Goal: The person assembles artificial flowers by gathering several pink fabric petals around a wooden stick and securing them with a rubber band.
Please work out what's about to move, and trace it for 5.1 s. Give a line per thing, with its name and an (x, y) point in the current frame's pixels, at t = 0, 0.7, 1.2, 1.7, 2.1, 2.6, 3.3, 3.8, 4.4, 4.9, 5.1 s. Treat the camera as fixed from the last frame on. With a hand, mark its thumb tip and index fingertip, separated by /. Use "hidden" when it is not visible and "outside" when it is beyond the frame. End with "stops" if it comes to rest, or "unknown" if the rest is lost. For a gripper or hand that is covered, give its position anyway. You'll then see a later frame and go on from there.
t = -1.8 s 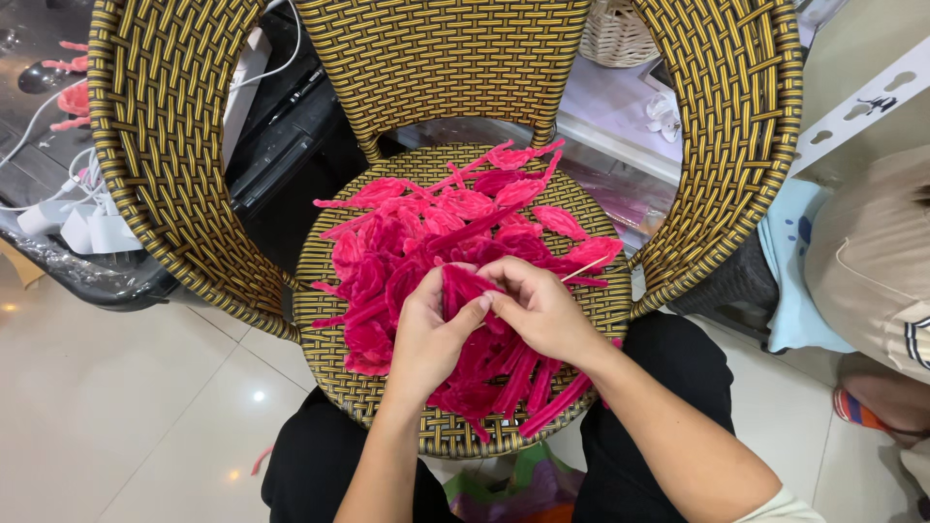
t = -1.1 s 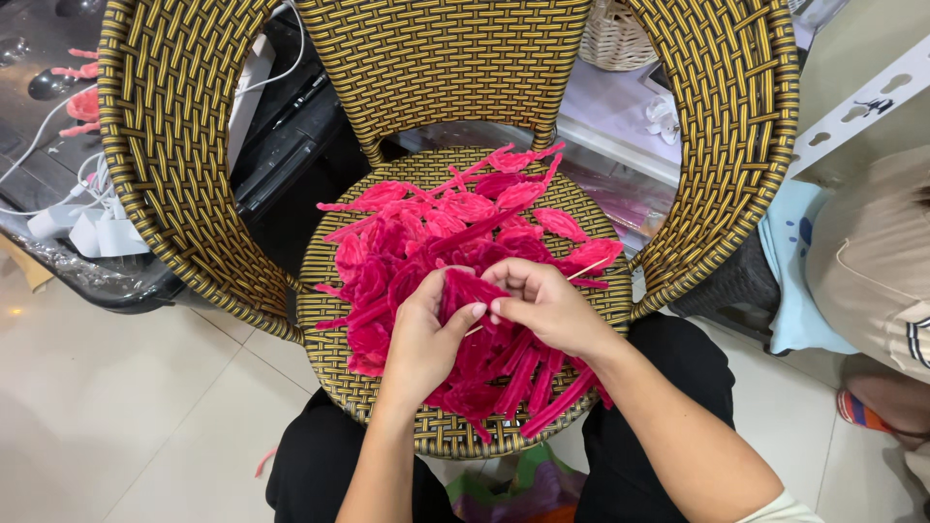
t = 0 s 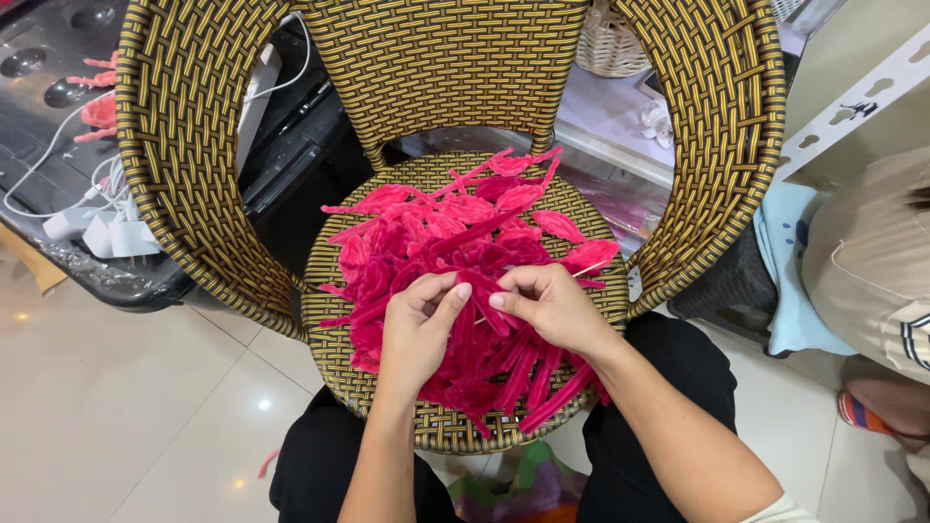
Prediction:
dark pink pipe-cleaner petal: (477, 292) (479, 290) (493, 282) (497, 281) (493, 300) (398, 247) (478, 284) stops
left hand: (464, 285)/(471, 276) (484, 309)/(481, 292) (482, 302)/(482, 295) (491, 300)/(491, 297) (489, 299)/(491, 280) (393, 265)/(381, 256) (500, 293)/(490, 282) (491, 293)/(487, 283) (484, 288)/(474, 276) (482, 294)/(483, 277) (488, 301)/(485, 274)
right hand: (489, 301)/(489, 307) (485, 292)/(482, 295) (493, 286)/(497, 287) (484, 287)/(487, 290) (477, 313)/(477, 318) (536, 251)/(530, 246) (492, 276)/(495, 277) (492, 276)/(494, 270) (492, 284)/(487, 268) (485, 286)/(488, 275) (486, 282)/(485, 266)

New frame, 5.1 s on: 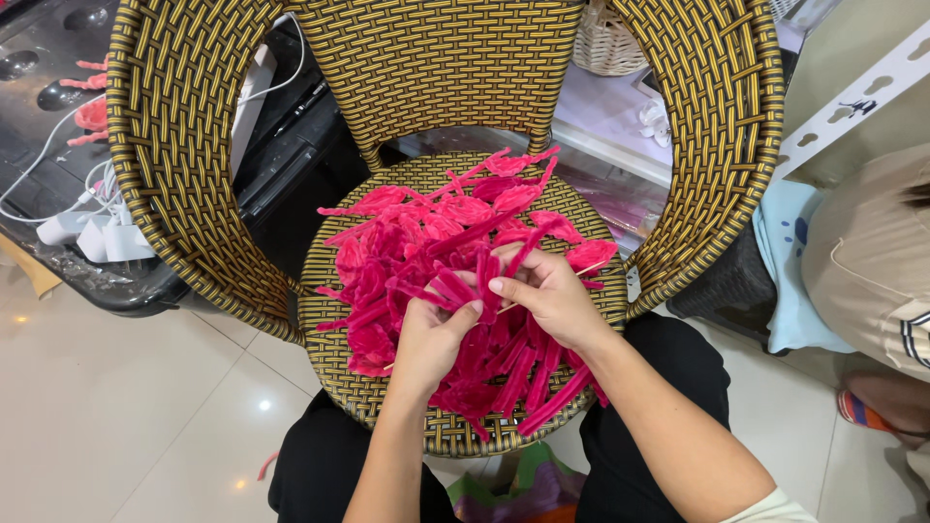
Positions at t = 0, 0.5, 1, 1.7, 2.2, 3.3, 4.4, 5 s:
dark pink pipe-cleaner petal: (475, 288) (470, 288) (474, 284) (479, 282) (478, 276) (473, 268) (490, 285) (461, 269)
left hand: (487, 303)/(484, 275) (488, 301)/(484, 279) (479, 297)/(472, 278) (479, 299)/(479, 291) (484, 294)/(481, 285) (478, 285)/(491, 265) (479, 289)/(484, 319) (441, 273)/(459, 291)
right hand: (485, 283)/(484, 267) (483, 283)/(480, 272) (484, 281)/(496, 293) (477, 287)/(484, 288) (483, 263)/(489, 265) (458, 270)/(451, 263) (488, 269)/(482, 259) (477, 276)/(475, 271)

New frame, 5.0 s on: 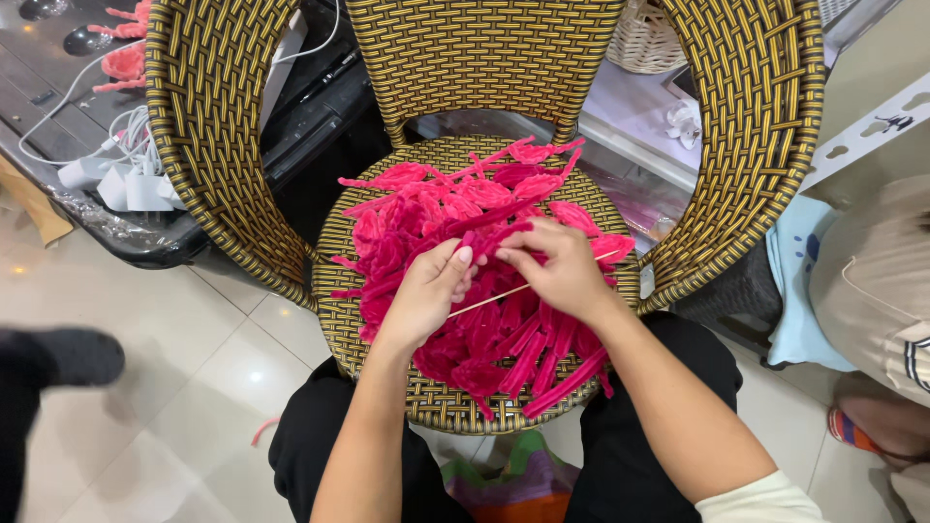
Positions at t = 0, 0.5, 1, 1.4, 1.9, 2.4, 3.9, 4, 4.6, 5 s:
dark pink pipe-cleaner petal: (484, 247) (488, 258) (533, 316) (493, 259) (488, 253) (492, 252) (497, 244) (497, 244) (510, 247) (512, 250)
left hand: (464, 248)/(480, 268) (484, 268)/(483, 265) (526, 337)/(506, 355) (484, 263)/(493, 283) (480, 253)/(478, 241) (487, 254)/(483, 228) (485, 249)/(500, 237) (481, 249)/(500, 237) (498, 263)/(510, 248) (499, 262)/(508, 239)
right hand: (499, 255)/(497, 250) (495, 260)/(498, 257) (520, 307)/(519, 307) (493, 266)/(501, 272) (490, 250)/(491, 261) (496, 248)/(500, 262) (511, 253)/(502, 255) (510, 250)/(501, 252) (503, 251)/(510, 247) (504, 251)/(504, 238)

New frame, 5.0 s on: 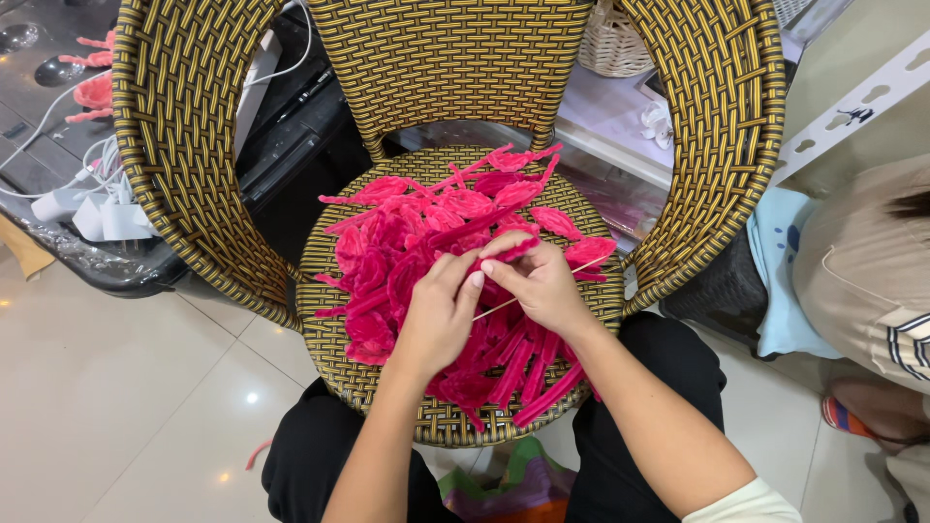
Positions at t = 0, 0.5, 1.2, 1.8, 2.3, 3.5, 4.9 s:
dark pink pipe-cleaner petal: (491, 261) (478, 272) (472, 278) (474, 270) (470, 273) (462, 270) (477, 259)
left hand: (479, 274)/(487, 251) (484, 280)/(490, 282) (484, 286)/(491, 283) (485, 278)/(490, 275) (484, 279)/(488, 277) (471, 269)/(467, 250) (491, 291)/(471, 255)
right hand: (483, 262)/(483, 250) (494, 255)/(485, 253) (485, 261)/(479, 251) (489, 253)/(477, 244) (484, 255)/(476, 247) (475, 282)/(471, 272) (478, 268)/(476, 248)

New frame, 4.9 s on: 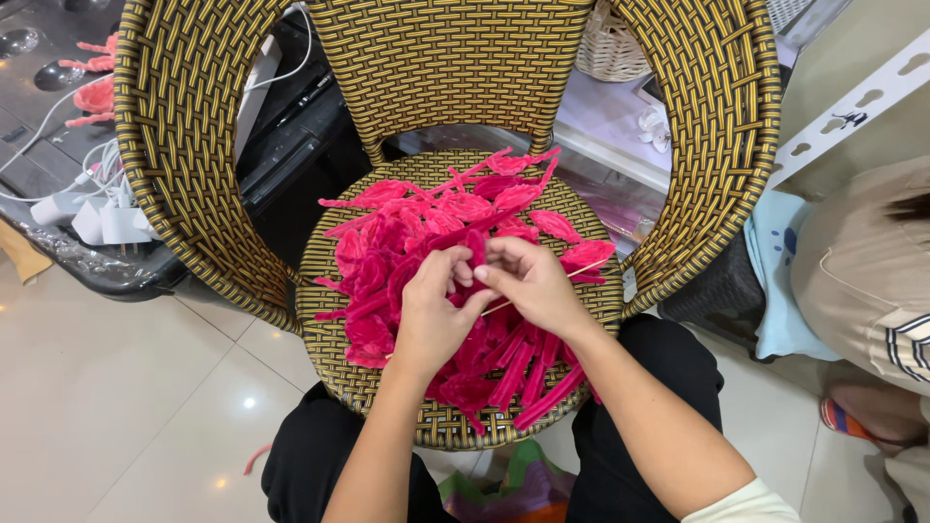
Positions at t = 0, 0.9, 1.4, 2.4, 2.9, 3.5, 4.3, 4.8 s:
left hand: (489, 293)/(469, 258) (476, 274)/(476, 275) (472, 276)/(470, 272) (465, 274)/(461, 263) (460, 271)/(461, 257) (458, 267)/(465, 255) (468, 266)/(466, 254) (463, 262)/(451, 264)
right hand: (477, 271)/(474, 251) (482, 264)/(486, 266) (486, 256)/(478, 258) (479, 279)/(472, 273) (475, 282)/(470, 275) (473, 281)/(467, 277) (481, 274)/(473, 277) (478, 288)/(480, 296)

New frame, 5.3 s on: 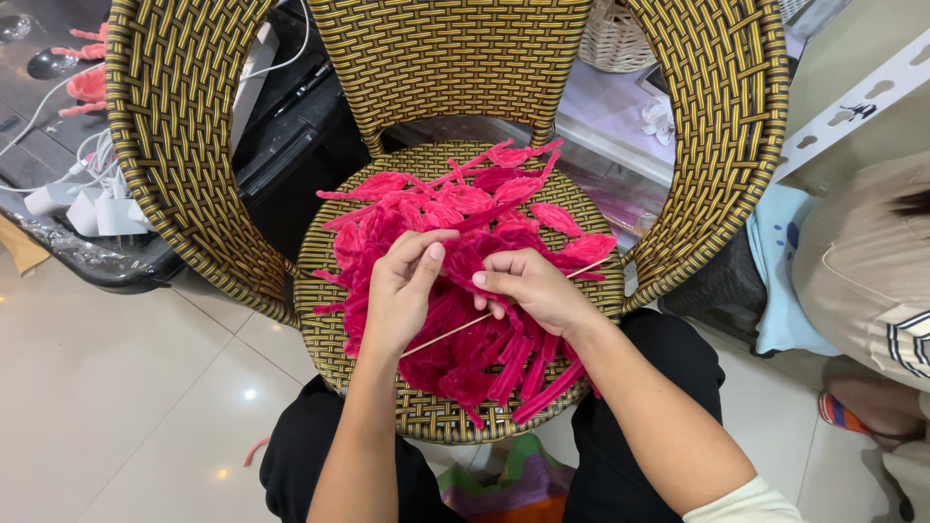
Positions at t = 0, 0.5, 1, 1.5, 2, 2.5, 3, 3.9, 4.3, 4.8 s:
dark pink pipe-cleaner petal: (466, 264) (467, 261) (477, 265) (496, 261) (482, 256) (484, 255) (479, 255) (486, 251) (474, 250) (477, 262)
left hand: (435, 246)/(452, 232) (455, 261)/(460, 226) (465, 268)/(470, 247) (491, 278)/(487, 263) (480, 263)/(490, 253) (475, 261)/(486, 247) (470, 261)/(482, 253) (477, 263)/(479, 247) (473, 272)/(465, 241) (467, 270)/(468, 264)
right hand: (473, 279)/(475, 290) (477, 264)/(482, 291) (487, 255)/(475, 252) (496, 248)/(488, 234) (495, 248)/(496, 246) (496, 248)/(496, 247) (490, 246)/(493, 243) (497, 242)/(501, 249) (491, 240)/(481, 245) (483, 259)/(480, 258)

